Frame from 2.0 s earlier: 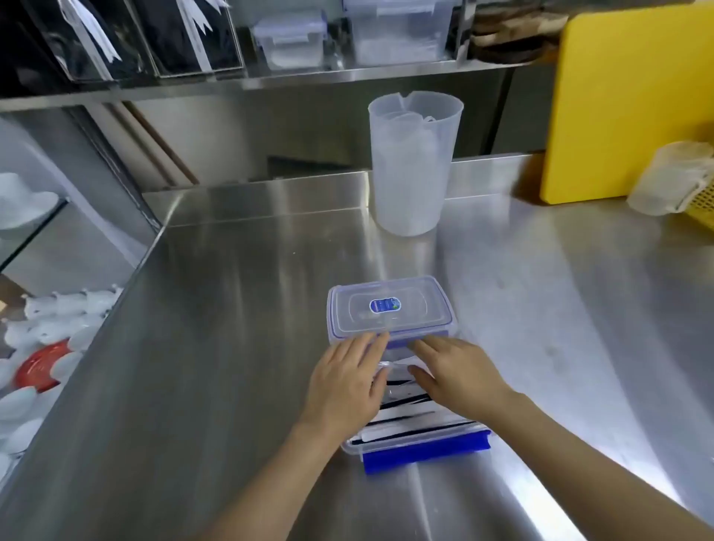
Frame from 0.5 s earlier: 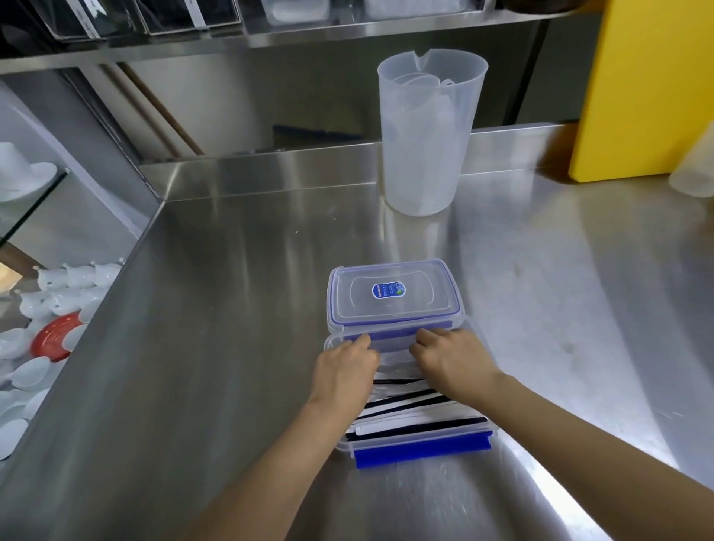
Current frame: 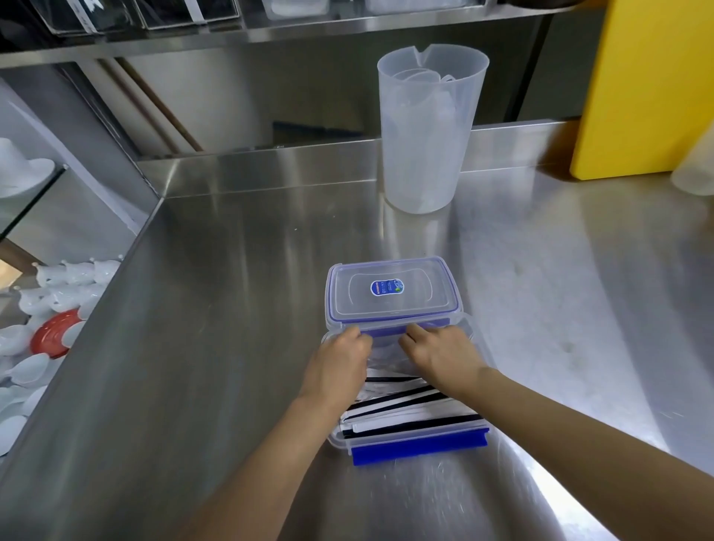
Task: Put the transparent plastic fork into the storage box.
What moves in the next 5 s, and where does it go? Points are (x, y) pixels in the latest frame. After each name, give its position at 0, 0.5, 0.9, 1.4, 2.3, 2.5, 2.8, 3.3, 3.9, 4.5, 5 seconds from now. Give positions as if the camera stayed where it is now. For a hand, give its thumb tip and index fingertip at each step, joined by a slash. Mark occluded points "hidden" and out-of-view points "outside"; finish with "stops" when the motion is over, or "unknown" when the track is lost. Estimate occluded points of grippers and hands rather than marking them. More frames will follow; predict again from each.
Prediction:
transparent plastic forks: (386, 354) (378, 354) (386, 355) (374, 358) (379, 351) (383, 350) (381, 349) (388, 350) (394, 343) (403, 332) (396, 342)
left hand: (357, 354)/(362, 354) (333, 390)/(339, 386) (348, 363)/(355, 366) (346, 349)/(355, 352) (338, 361)/(338, 365) (340, 358)/(342, 358) (330, 371)/(339, 369) (370, 375)/(361, 347) (357, 359)/(360, 361) (370, 367)/(379, 349) (362, 408)/(380, 387)
right hand: (434, 376)/(417, 347) (412, 373)/(411, 364) (420, 371)/(410, 354) (393, 369)/(390, 356) (408, 352)/(409, 355) (405, 365)/(402, 346) (407, 347)/(405, 340) (431, 373)/(429, 354) (415, 333)/(413, 332) (414, 336)/(418, 335) (416, 340)/(412, 337)

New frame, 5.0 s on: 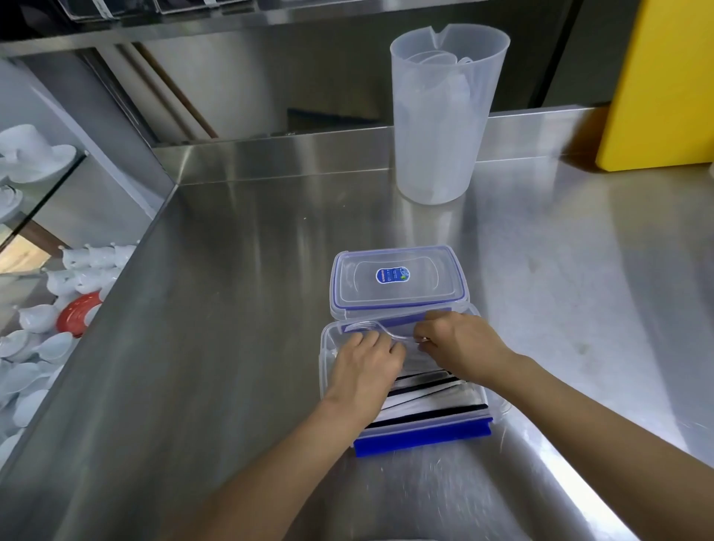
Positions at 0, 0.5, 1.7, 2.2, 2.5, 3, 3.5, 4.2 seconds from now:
transparent plastic forks: (399, 336) (407, 345) (395, 359) (390, 357) (389, 359) (394, 362) stops
left hand: (363, 401)/(381, 381) (376, 371)/(388, 349) (346, 383)/(367, 366) (349, 361)/(364, 351) (374, 332)/(377, 327) (386, 358)/(381, 341) (382, 359)/(379, 346) (344, 404)/(361, 384)
right hand: (420, 335)/(416, 331) (417, 338)/(416, 338) (404, 353)/(402, 351) (404, 357)/(400, 345) (417, 354)/(408, 345) (412, 356)/(414, 351) (415, 359)/(414, 356) (436, 352)/(424, 342)

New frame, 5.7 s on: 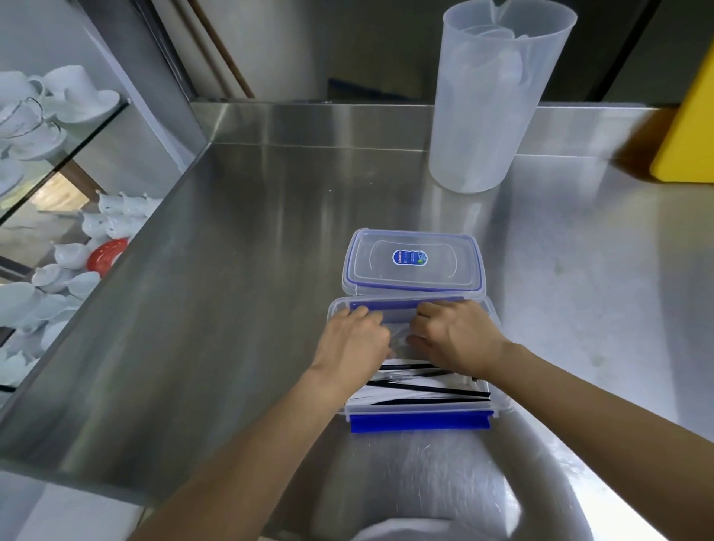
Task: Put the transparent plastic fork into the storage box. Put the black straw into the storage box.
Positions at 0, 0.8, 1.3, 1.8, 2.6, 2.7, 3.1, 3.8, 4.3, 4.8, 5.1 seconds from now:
transparent plastic forks: (399, 341) (399, 338) (400, 335) (397, 331) (395, 331) (395, 331) (395, 331) (394, 325) (395, 329) stops
bunch of black straws: (418, 387) (418, 387) (418, 387) (418, 387) (391, 379) (390, 380) (402, 363) (403, 380) (403, 380) (403, 380) (393, 367)
left hand: (391, 347)/(381, 334) (376, 333)/(374, 327) (357, 359)/(369, 349) (385, 322)/(388, 320) (380, 359)/(391, 349) (386, 364)/(399, 345) (361, 352)/(365, 367) (347, 364)/(359, 343) (348, 372)/(362, 361) (345, 365)/(362, 351) (383, 342)/(381, 342)
right hand: (418, 342)/(428, 337) (435, 346)/(424, 327) (427, 339)/(420, 322) (402, 365)/(398, 365) (396, 384)/(405, 376) (401, 387)/(409, 376) (425, 373)/(425, 372) (412, 332)/(407, 319) (433, 353)/(420, 333) (400, 358)/(399, 355) (397, 363)/(401, 363)

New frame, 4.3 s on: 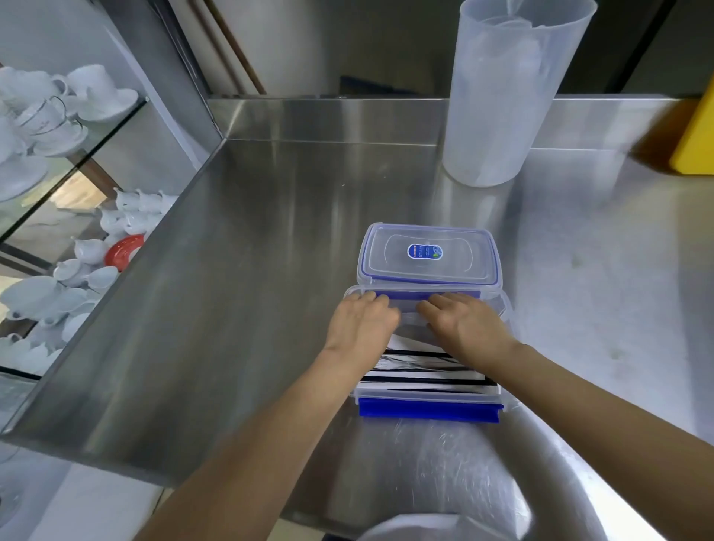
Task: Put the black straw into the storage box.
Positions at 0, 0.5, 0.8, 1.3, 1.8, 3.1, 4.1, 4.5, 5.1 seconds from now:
bunch of black straws: (421, 367) (421, 367) (409, 357) (415, 349) (410, 336) stops
bunch of white paper-wrapped straws: (423, 374) (423, 374) (423, 374) (423, 374) (423, 374) (423, 374) (414, 361) (411, 360) (423, 376)
left hand: (363, 362)/(378, 351) (360, 354)/(378, 341) (399, 332)/(396, 332) (402, 346)/(407, 333) (348, 358)/(372, 347) (396, 327)/(394, 325) (378, 340)/(392, 346) (384, 348)/(395, 353) (406, 349)/(395, 343)
right hand: (448, 344)/(435, 325) (416, 348)/(415, 345) (413, 353)/(416, 353) (431, 348)/(432, 342) (429, 314)/(434, 317) (447, 355)/(451, 341) (424, 370)/(417, 357) (426, 369)/(421, 359) (423, 331)/(411, 327)

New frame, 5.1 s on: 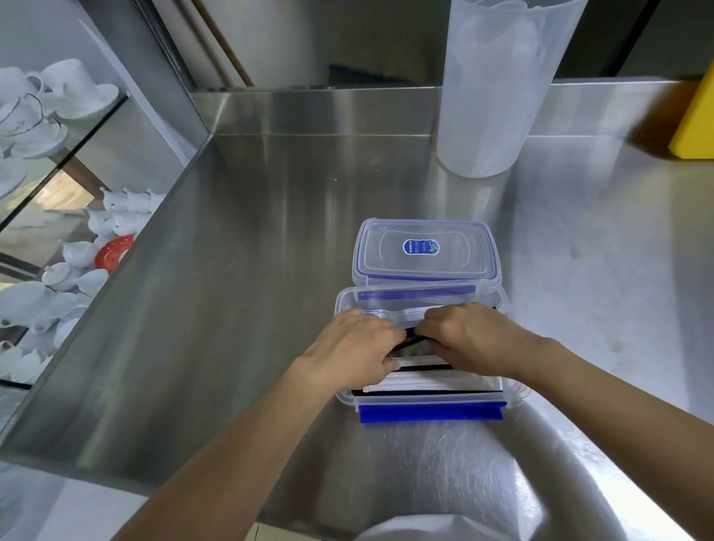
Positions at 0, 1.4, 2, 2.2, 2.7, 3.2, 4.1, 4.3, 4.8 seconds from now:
bunch of black straws: (411, 338) (415, 335) (408, 338) (421, 332) (422, 330) (424, 328) (408, 337) (406, 338) (416, 337)
bunch of white paper-wrapped straws: (422, 377) (416, 375) (416, 374) (416, 374) (410, 367) (405, 373) (416, 369) stops
left hand: (404, 350)/(392, 343) (412, 357)/(398, 343) (394, 336)/(399, 326) (404, 341)/(401, 329) (409, 361)/(405, 344) (404, 356)/(406, 339) (411, 339)/(403, 328) (404, 341)/(401, 318) (407, 370)/(398, 331)
right hand: (421, 331)/(408, 326) (428, 362)/(430, 349) (427, 349)/(424, 341) (430, 382)/(425, 385) (430, 376)/(428, 371) (431, 386)/(413, 392) (414, 331)/(414, 331) (414, 337)/(406, 335) (434, 386)/(428, 391)

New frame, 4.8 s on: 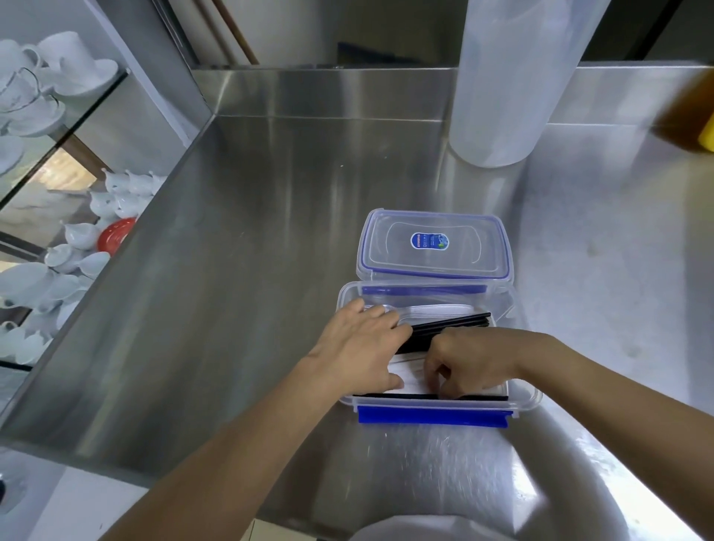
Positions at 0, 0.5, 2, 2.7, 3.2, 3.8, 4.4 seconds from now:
bunch of white paper-wrapped straws: (415, 376) (415, 376) (423, 380) (431, 385) stops
left hand: (411, 369)/(403, 328) (420, 363)/(398, 335) (419, 360)/(408, 351) (408, 363)/(399, 361) (404, 360)/(402, 360) (410, 340)/(405, 312) (415, 337)/(402, 318)
right hand: (438, 386)/(432, 391) (438, 387)/(445, 377) (438, 366)/(446, 372) (476, 367)/(477, 378) (454, 356)/(448, 360) (460, 360)/(449, 331) (443, 349)/(442, 332)

